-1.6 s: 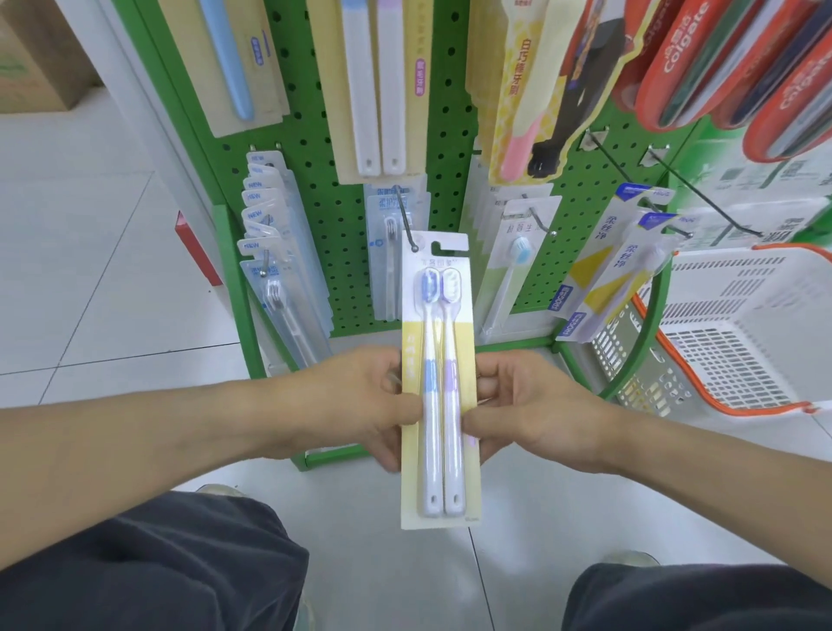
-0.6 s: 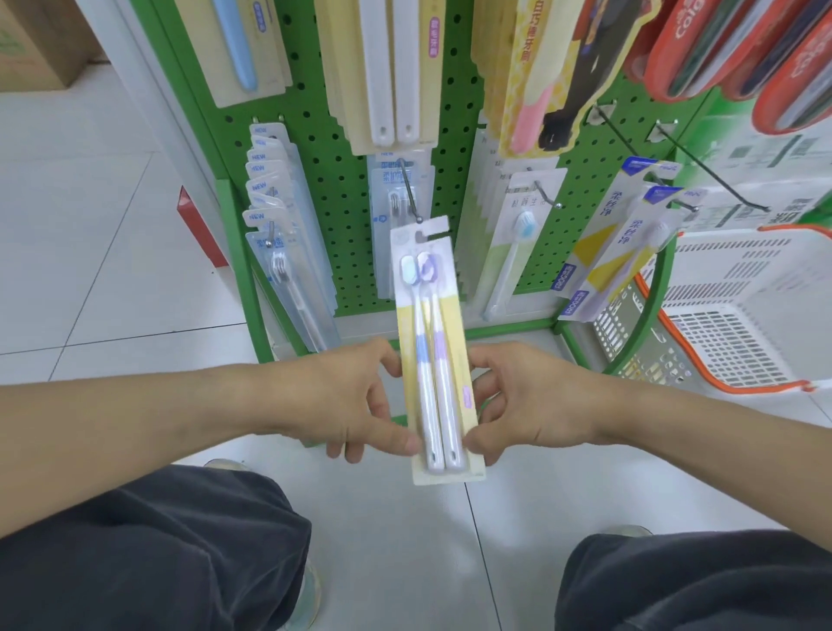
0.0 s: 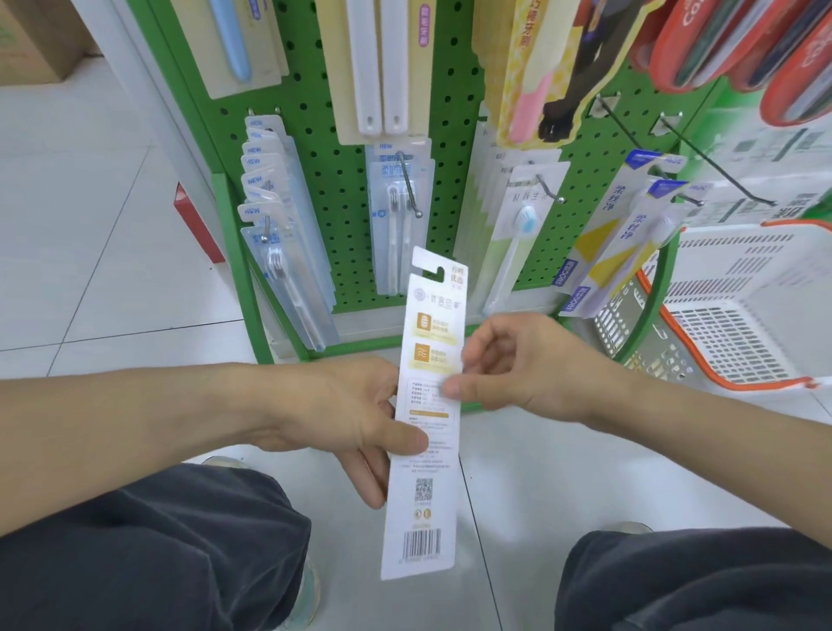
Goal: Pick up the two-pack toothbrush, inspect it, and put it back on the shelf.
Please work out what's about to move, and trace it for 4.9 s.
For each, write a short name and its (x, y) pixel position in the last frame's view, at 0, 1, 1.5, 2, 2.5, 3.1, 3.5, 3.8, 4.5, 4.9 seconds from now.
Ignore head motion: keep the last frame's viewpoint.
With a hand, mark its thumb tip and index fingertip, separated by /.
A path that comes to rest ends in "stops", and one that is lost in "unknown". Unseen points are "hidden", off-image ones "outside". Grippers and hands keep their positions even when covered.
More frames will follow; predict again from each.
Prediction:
yellow-white two-pack of toothbrushes: (426, 411) (418, 411) (429, 389) (423, 365) (408, 336) (403, 356) (435, 347) (404, 227) outside outside
left hand: (436, 449)/(422, 437) (451, 328)/(447, 406) (431, 290)/(447, 362) (430, 301)/(447, 336) (437, 341)/(441, 317) (412, 339)/(403, 338) (424, 351)/(449, 350) (394, 224)/(411, 177) unknown
right hand: (442, 397)/(466, 365) (472, 278)/(465, 298) (436, 333)/(465, 272) (416, 436)/(422, 300) (449, 476)/(423, 398) (477, 448)/(414, 357) (427, 398)/(421, 390) (412, 294)/(422, 271) unknown

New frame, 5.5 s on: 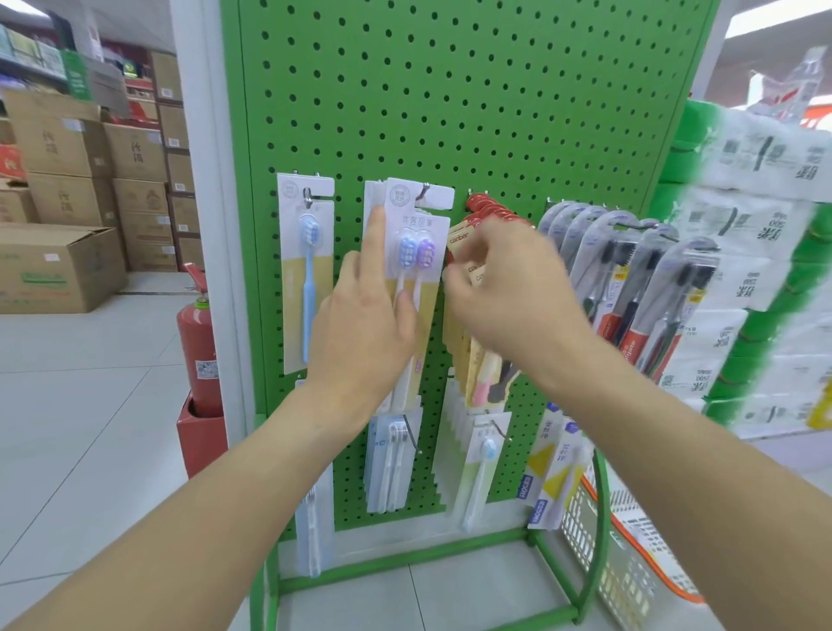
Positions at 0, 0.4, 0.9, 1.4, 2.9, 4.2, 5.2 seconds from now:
yellow-white two-pack of toothbrushes: hidden hidden hidden hidden (358, 247) (434, 552) (517, 606)
left hand: (404, 284)/(374, 201) (411, 267)/(374, 204) (400, 270)/(375, 204) (402, 268)/(369, 202) (381, 139)/(388, 184) (461, 471)/(466, 495) (496, 561)/(510, 547)
right hand: (462, 262)/(461, 260) (420, 140)/(418, 144) (405, 184)/(406, 186) (392, 178)/(393, 178) (401, 135)/(400, 139) (476, 430)/(477, 455) (526, 512)/(522, 496)

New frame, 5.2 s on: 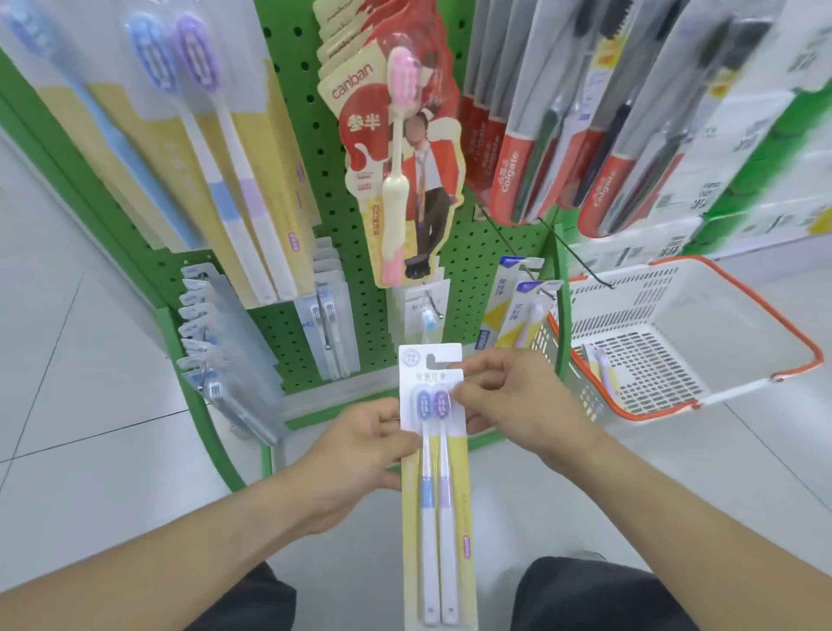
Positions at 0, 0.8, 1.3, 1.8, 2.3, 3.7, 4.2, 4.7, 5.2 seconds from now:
yellow-white two-pack of toothbrushes: (437, 484) (409, 476) (412, 473) (404, 465) (410, 432) (418, 433) (424, 454) (432, 460) (393, 471)
left hand: (419, 445)/(438, 427) (389, 457)/(398, 414) (388, 434)/(383, 398) (402, 420)/(401, 415) (411, 457)/(401, 414) (405, 547)/(423, 482) (416, 572)/(425, 496) (419, 578)/(416, 468) (385, 529)/(414, 473)
right hand: (456, 394)/(452, 378) (415, 438)/(401, 402) (419, 430)/(403, 398) (412, 428)/(397, 398) (422, 445)/(418, 414) (419, 438)/(405, 432) (405, 455)/(416, 447) (413, 460)/(421, 420) (394, 436)/(399, 443)

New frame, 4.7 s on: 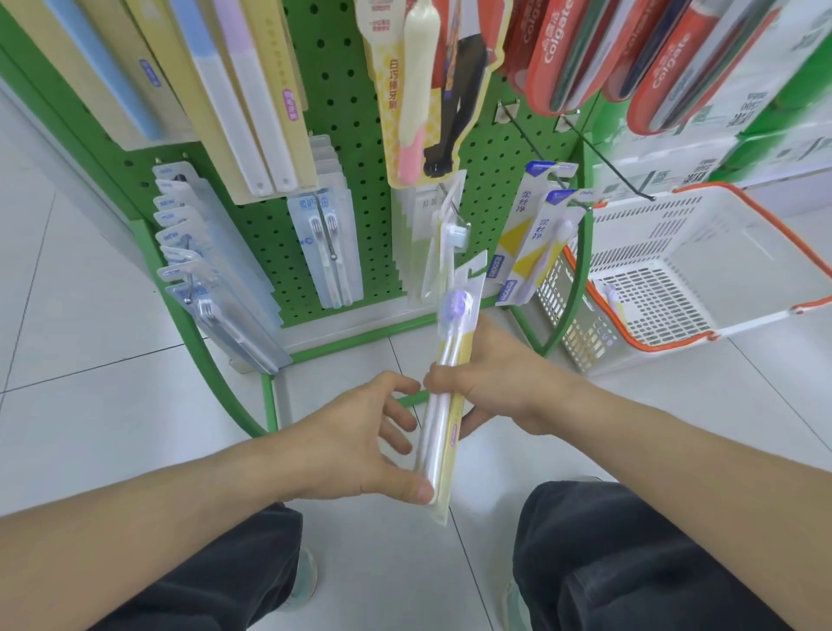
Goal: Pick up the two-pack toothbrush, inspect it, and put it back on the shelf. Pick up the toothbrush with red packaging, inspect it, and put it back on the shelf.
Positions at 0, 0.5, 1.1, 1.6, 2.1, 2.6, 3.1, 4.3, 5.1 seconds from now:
yellow-white two-pack of toothbrushes: (450, 384) (409, 396) (413, 395) (399, 411) (366, 365) (387, 346) (342, 371) (249, 18) outside
left hand: (439, 499)/(431, 393) (400, 454)/(429, 398) (395, 458)/(420, 417) (369, 328)/(392, 358) (308, 306)/(334, 321) (352, 298)/(367, 319) (318, 302)/(320, 332) outside outside
right hand: (429, 384)/(436, 344) (409, 359)/(414, 367) (416, 319)/(432, 313) (406, 444)/(382, 401) (433, 459)/(410, 440) (436, 425)/(425, 387) (350, 495)/(357, 398) (207, 178)/(274, 23) (363, 160)/(365, 130)

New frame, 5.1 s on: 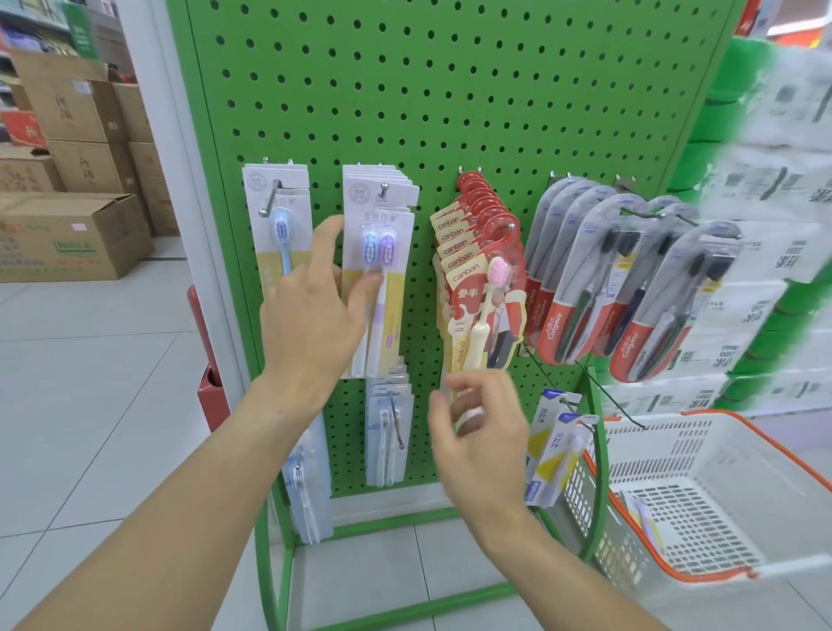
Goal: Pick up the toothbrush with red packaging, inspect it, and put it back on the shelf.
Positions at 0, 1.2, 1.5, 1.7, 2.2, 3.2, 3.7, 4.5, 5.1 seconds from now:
toothbrush in red Canban packaging: (489, 310) (470, 378) (482, 563) (478, 580) (475, 625) (478, 613) (472, 591) (465, 562) (468, 545)
left hand: (379, 264)/(343, 217) (483, 384)/(461, 333) (494, 530)/(498, 505) (487, 508)/(486, 515) (469, 510)/(473, 517) (457, 508)/(461, 523) (458, 537)/(454, 515) (476, 521)/(470, 497) (450, 492)/(461, 501)
right hand: (438, 393)/(444, 382) (476, 456)/(490, 461) (508, 550)/(504, 535) (509, 508)/(495, 483) (484, 481)/(487, 500) (492, 497)/(469, 467) (481, 529)/(463, 463) (478, 474)/(475, 472) (457, 504)/(478, 483)

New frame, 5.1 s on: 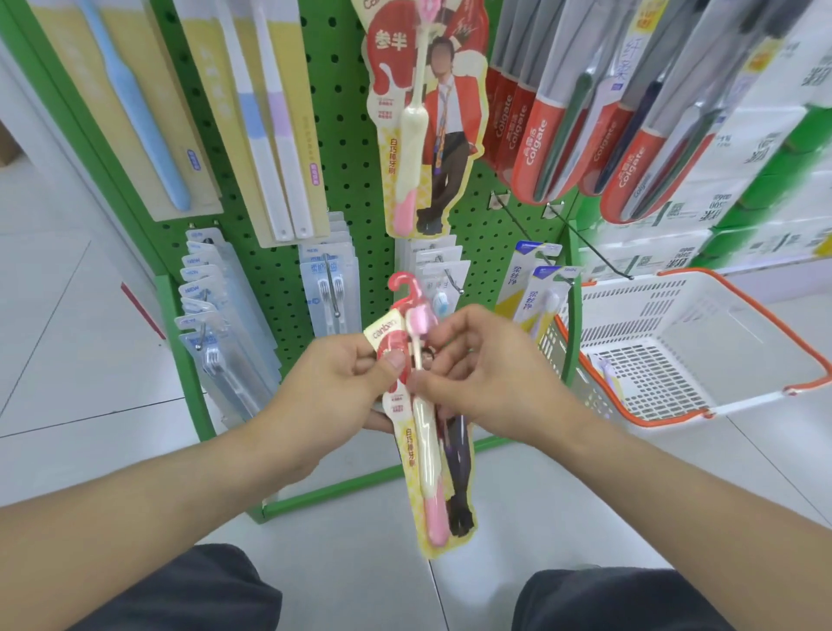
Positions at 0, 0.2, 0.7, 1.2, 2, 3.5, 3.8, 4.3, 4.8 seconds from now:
toothbrush in red Canban packaging: (426, 416) (424, 419) (410, 409) (413, 412) (418, 458) (412, 414) (409, 416) (408, 417) (408, 401)
left hand: (400, 362)/(415, 372) (395, 361)/(413, 372) (375, 355)/(393, 364) (414, 415)/(423, 412) (412, 405)/(406, 397) (396, 352)/(394, 349) (410, 396)/(397, 367) (402, 375)/(394, 357) (404, 383)/(411, 374)
right hand: (410, 375)/(435, 349) (403, 388)/(427, 387) (412, 479)/(432, 412) (426, 450)/(436, 425) (428, 394)/(428, 416) (417, 383)/(427, 355) (427, 362)/(424, 362) (417, 415)/(408, 384) (417, 419)/(410, 385)

